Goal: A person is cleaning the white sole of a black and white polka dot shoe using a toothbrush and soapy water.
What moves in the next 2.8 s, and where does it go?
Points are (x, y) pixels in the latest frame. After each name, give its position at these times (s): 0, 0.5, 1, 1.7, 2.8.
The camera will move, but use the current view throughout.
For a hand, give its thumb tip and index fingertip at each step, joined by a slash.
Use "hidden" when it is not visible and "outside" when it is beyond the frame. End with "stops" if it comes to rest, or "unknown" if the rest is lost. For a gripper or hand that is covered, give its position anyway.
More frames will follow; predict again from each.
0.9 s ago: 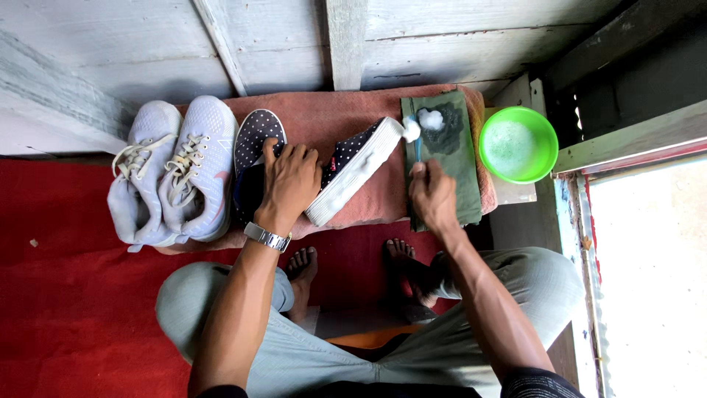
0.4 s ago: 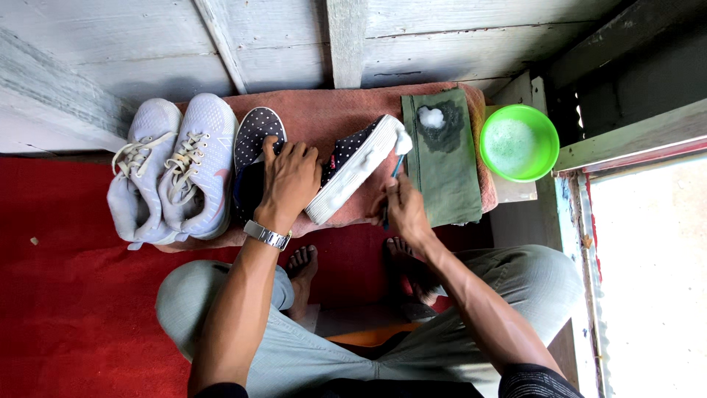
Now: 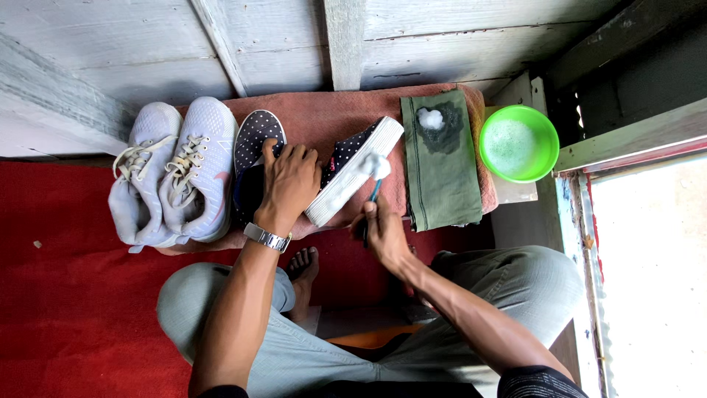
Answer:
blue toothbrush: (376, 191) (413, 154) (396, 162) stops
right hand: (363, 204)/(355, 215) (407, 172)/(408, 184) (404, 184)/(410, 186) (411, 191)/(409, 185) (411, 191)/(412, 185)

